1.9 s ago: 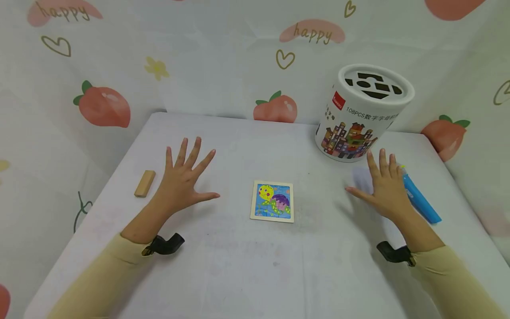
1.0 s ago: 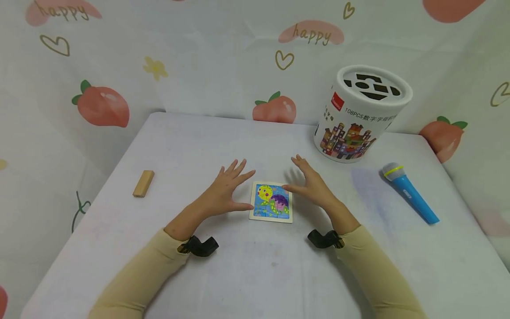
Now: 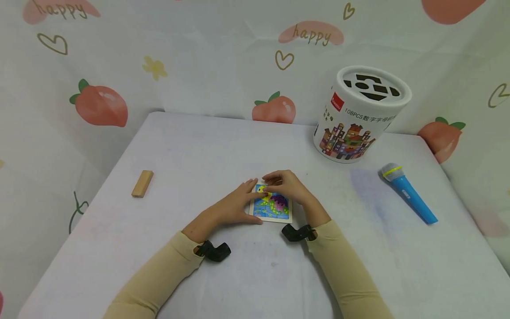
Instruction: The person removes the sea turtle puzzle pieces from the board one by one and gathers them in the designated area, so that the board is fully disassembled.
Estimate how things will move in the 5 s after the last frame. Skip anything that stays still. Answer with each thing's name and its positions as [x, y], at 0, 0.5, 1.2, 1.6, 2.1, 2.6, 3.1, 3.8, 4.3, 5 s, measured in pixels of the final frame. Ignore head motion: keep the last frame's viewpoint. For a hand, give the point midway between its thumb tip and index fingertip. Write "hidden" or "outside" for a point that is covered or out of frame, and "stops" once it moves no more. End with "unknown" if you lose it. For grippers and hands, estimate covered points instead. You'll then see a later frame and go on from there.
blue and yellow corner puzzle piece: [261, 189] [261, 189] [261, 189] [261, 189] [261, 189] [261, 189] [259, 191] [261, 190] [260, 190] [276, 188]
right hand: [261, 185] [259, 188] [257, 189] [258, 190] [257, 190] [256, 189] [256, 188] [257, 187] [256, 186] [274, 184]

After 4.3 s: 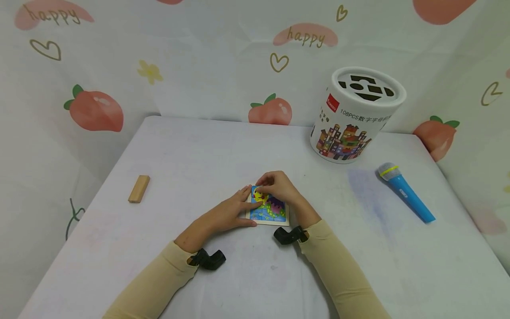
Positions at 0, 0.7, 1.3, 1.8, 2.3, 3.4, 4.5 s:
blue and yellow corner puzzle piece: [257, 192] [273, 190] [291, 189] [303, 187] stops
right hand: [254, 188] [271, 186] [290, 184] [302, 182] [302, 186] stops

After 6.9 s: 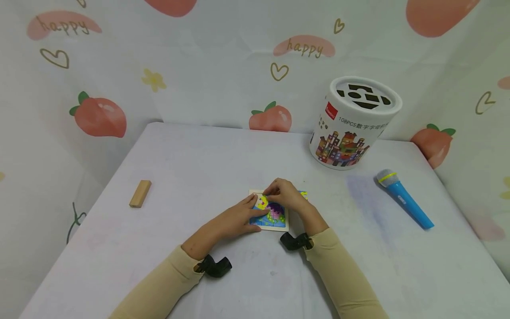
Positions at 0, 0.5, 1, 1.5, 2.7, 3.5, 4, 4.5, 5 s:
yellow and blue edge puzzle piece: [267, 199] [267, 199] [268, 198] [267, 196] [293, 196] [311, 195] [317, 195] stops
right hand: [263, 197] [264, 196] [266, 196] [266, 194] [294, 194] [310, 191] [318, 190] stops

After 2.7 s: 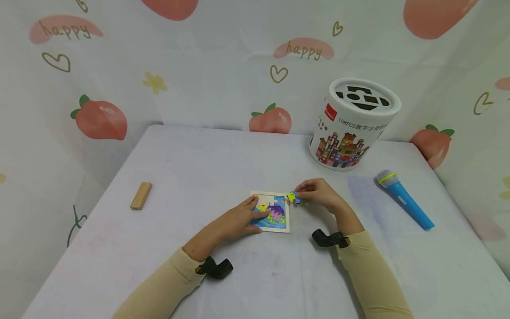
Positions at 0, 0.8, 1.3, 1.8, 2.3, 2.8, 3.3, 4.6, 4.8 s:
yellow and blue edge puzzle piece: [293, 197] [311, 196] [317, 196] stops
right hand: [294, 195] [311, 192] [318, 191] stops

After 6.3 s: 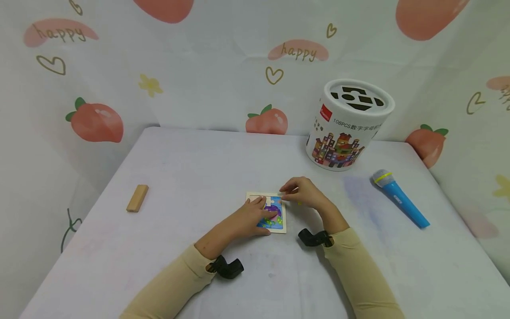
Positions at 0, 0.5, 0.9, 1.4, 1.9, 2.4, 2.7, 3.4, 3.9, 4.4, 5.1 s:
blue corner puzzle piece: [277, 201] [277, 201] [277, 201] [277, 201] [276, 201] [277, 199] [279, 199] [300, 195] [321, 193] [334, 194] [335, 199]
right hand: [280, 195] [272, 200] [272, 201] [271, 201] [271, 200] [273, 198] [276, 197] [299, 192] [321, 189] [333, 190] [334, 194]

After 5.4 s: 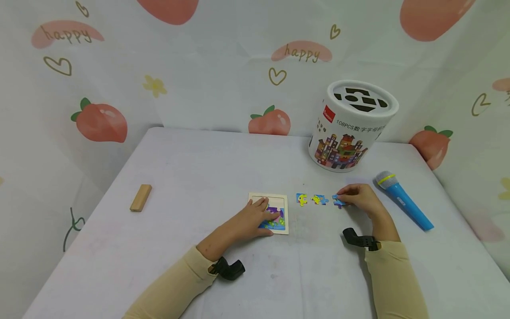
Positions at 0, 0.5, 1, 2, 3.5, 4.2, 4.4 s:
right hand: [337, 196] [337, 196] [338, 196] [339, 196] [326, 192] [277, 201] [265, 207]

